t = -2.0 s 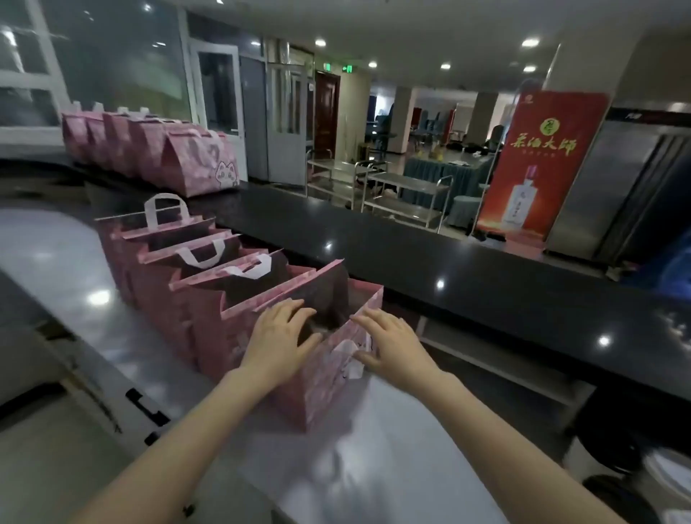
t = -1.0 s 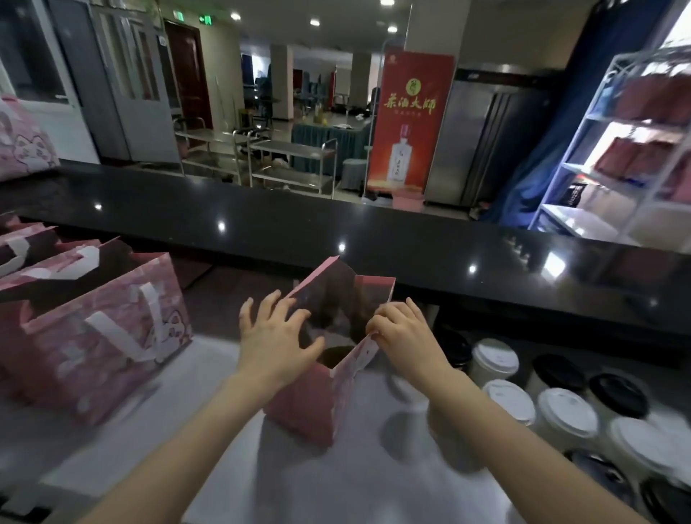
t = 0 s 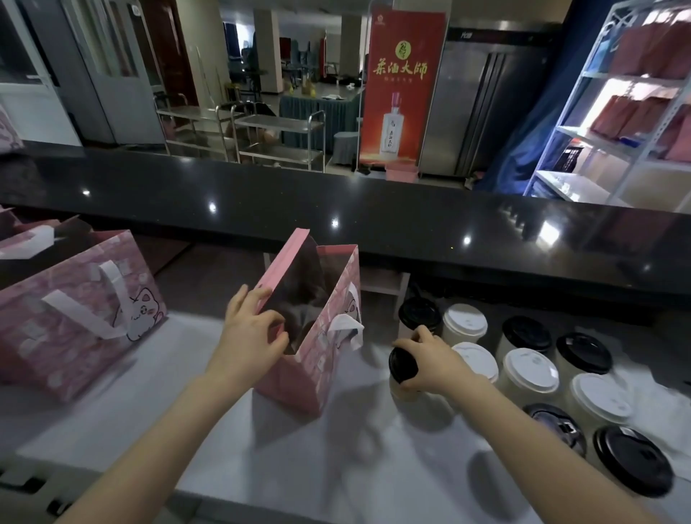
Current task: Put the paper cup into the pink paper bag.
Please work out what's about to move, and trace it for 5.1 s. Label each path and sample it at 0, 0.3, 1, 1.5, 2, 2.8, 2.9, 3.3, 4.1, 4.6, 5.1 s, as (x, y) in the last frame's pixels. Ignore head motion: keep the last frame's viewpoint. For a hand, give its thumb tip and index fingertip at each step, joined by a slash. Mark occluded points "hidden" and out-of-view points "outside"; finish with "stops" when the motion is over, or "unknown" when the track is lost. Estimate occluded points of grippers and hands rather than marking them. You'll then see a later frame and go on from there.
pink paper bag with cat print: (311, 333) (308, 332) (297, 351) (294, 343) (304, 338) (314, 356) (314, 357) (315, 347) (315, 339) (310, 344) (307, 338)
brown paper cup with black lid: (406, 372) (409, 346) (330, 276) (306, 270) (310, 349) (287, 381) (293, 373) (295, 361) (296, 369) (291, 368) (286, 367)
left hand: (280, 333)/(281, 326) (269, 337)/(286, 330) (260, 348)/(256, 302) (241, 355)/(242, 286) (253, 375)/(248, 287) (236, 376)/(257, 295) (233, 378)/(257, 295) (250, 380)/(268, 294) (252, 375)/(264, 285) (255, 380)/(266, 291) (252, 372)/(259, 290)
right hand: (400, 385)/(393, 342) (399, 364)/(397, 319) (320, 303)/(310, 240) (292, 292)/(286, 231) (298, 374)/(287, 317) (293, 396)/(271, 353) (301, 388)/(274, 350) (294, 372)/(280, 330) (295, 383)/(277, 340) (290, 380)/(270, 342) (273, 372)/(267, 339)

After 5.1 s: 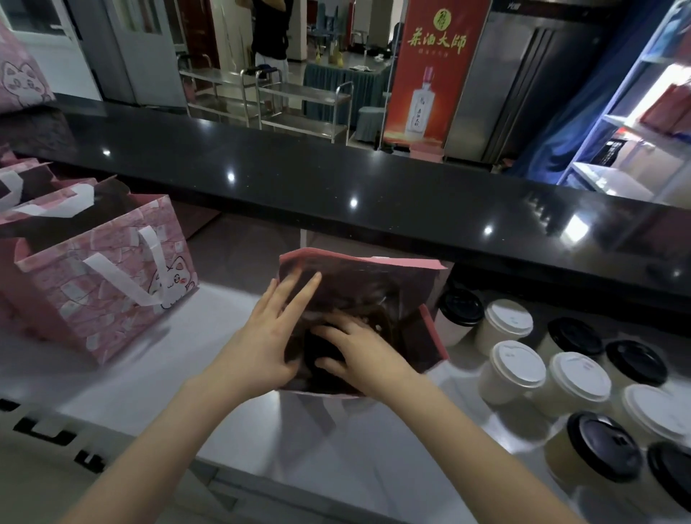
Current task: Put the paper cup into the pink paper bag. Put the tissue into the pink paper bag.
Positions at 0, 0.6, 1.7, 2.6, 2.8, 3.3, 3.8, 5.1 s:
pink paper bag with cat print: (362, 326) (352, 329) (355, 330) (360, 320) (359, 315) (348, 318) (347, 322) hidden
brown paper cup with black lid: (322, 349) (328, 333) (328, 333) (328, 333) (328, 333) (328, 333) hidden hidden
white paper cup with white lid: (511, 373) (510, 374) (380, 326) (361, 323) (360, 320) (371, 314) stops
left hand: (299, 356)/(317, 272) (332, 389)/(334, 281) (331, 396)/(327, 281) (323, 375)/(315, 258) (324, 363)/(314, 255) (311, 341)/(315, 315) (350, 344)/(342, 338) outside
right hand: (319, 357)/(312, 322) (493, 379)/(503, 339) (385, 346)/(371, 297) (368, 345)/(358, 303) (366, 332)/(356, 298) (373, 342)/(387, 335) (427, 292)/(420, 291) outside

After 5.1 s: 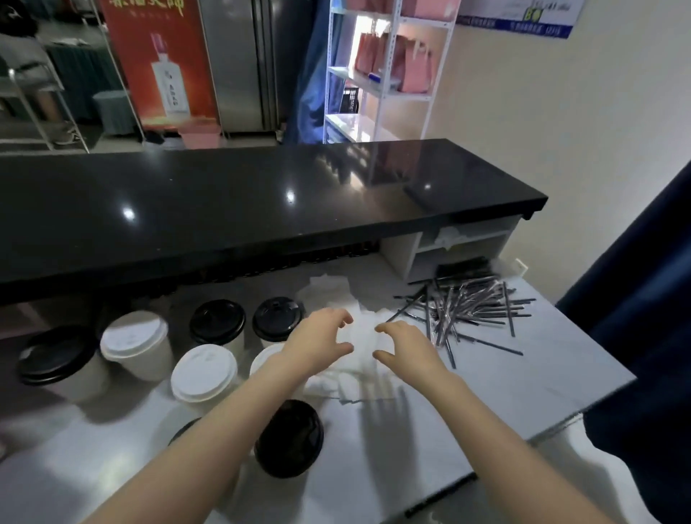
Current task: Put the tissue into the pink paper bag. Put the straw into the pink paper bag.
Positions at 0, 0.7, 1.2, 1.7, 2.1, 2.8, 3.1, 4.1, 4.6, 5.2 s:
white tissue: (362, 351) (369, 344) (367, 324) (280, 378) outside outside outside hidden hidden hidden
left hand: (352, 343)/(352, 318) (350, 319)/(354, 306) (371, 331)/(369, 298) (290, 382)/(277, 379) outside outside outside (177, 340)/(174, 321) (423, 336)/(420, 320) (426, 335)/(427, 327)
right hand: (374, 350)/(376, 325) (388, 333)/(370, 322) (371, 328)/(373, 289) (289, 373)/(286, 335) outside outside outside (265, 333)/(257, 320) (468, 350)/(472, 335) (439, 314)/(457, 315)

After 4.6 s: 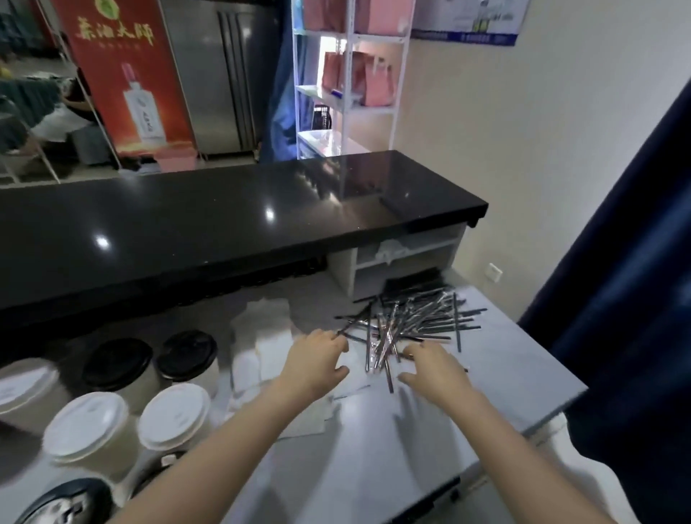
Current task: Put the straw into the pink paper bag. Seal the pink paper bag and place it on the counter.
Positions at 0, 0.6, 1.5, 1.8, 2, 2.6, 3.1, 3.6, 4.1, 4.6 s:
wrapped black straw: hidden (387, 336) (324, 301) (55, 329) outside hidden outside hidden hidden hidden
left hand: (346, 363)/(346, 344) (362, 358)/(366, 348) (273, 345)/(277, 323) outside outside outside outside unknown
right hand: (397, 373)/(405, 355) (377, 334)/(399, 333) (345, 326)/(347, 326) (111, 350)/(103, 340) outside outside outside outside outside outside

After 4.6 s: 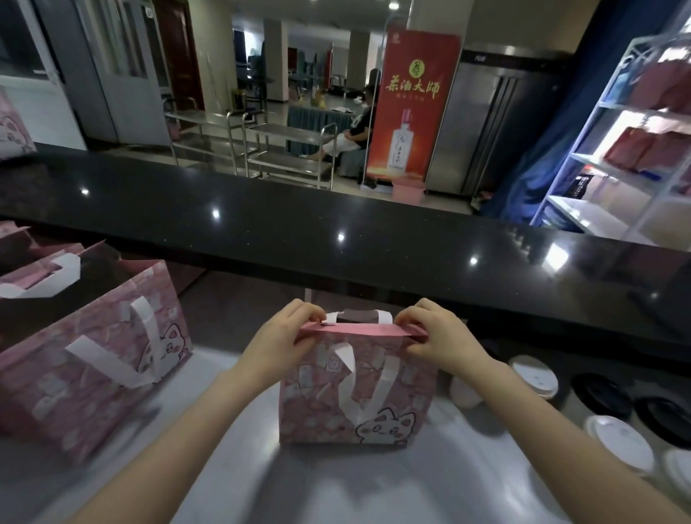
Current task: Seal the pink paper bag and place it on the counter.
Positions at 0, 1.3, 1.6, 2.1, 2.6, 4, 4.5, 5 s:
pink paper bag with cat print: (358, 381) (355, 387) (357, 388) (355, 391) (354, 390) (398, 450) (382, 430) (457, 317)
left hand: (322, 338)/(325, 322) (319, 344)/(320, 331) (326, 340)/(329, 335) (349, 344)/(345, 341) (362, 341)/(357, 339) outside/(414, 494) outside/(353, 464) (474, 453)/(446, 356)
right hand: (400, 347)/(393, 324) (418, 343)/(416, 324) (418, 339)/(412, 331) (394, 341)/(385, 339) (372, 345)/(369, 342) outside/(459, 471) outside/(453, 471) (516, 445)/(566, 356)

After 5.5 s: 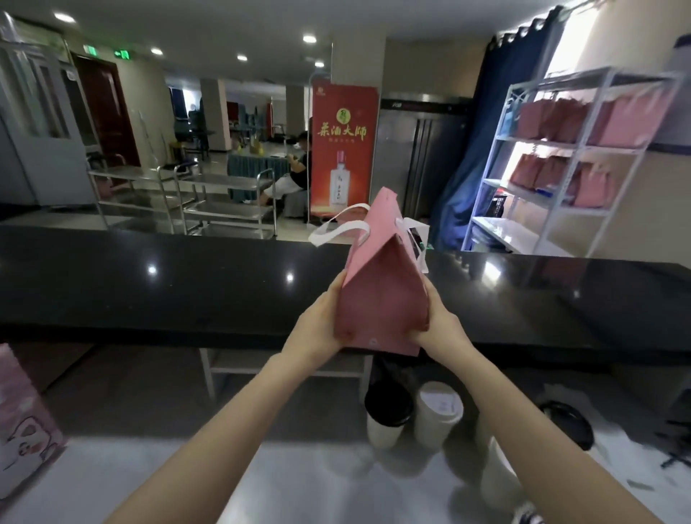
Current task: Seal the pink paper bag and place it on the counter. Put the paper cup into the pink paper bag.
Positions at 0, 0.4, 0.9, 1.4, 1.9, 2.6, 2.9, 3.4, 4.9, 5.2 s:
pink paper bag with cat print: (382, 281) (390, 258) (384, 256) stops
pink paper bag with cat print: (22, 421) (22, 421) (22, 421) (22, 421) outside outside outside (279, 449) (309, 494) (314, 469)
white paper cup with black lid: (388, 413) (388, 413) (388, 413) (388, 413) (388, 413) (388, 413) (388, 413) (387, 413) (329, 445) (279, 475)
left hand: (358, 334)/(350, 263) (358, 304)/(353, 248) (254, 349)/(257, 331) outside outside (106, 514)/(100, 450) (228, 508)/(211, 439) (237, 411)/(229, 356) (261, 493)/(270, 386) (244, 488)/(254, 380)
right hand: (407, 329)/(422, 268) (412, 297)/(424, 250) (359, 348)/(363, 321) outside outside outside outside (377, 425)/(386, 385) (345, 520)/(334, 410) (290, 520)/(271, 441)

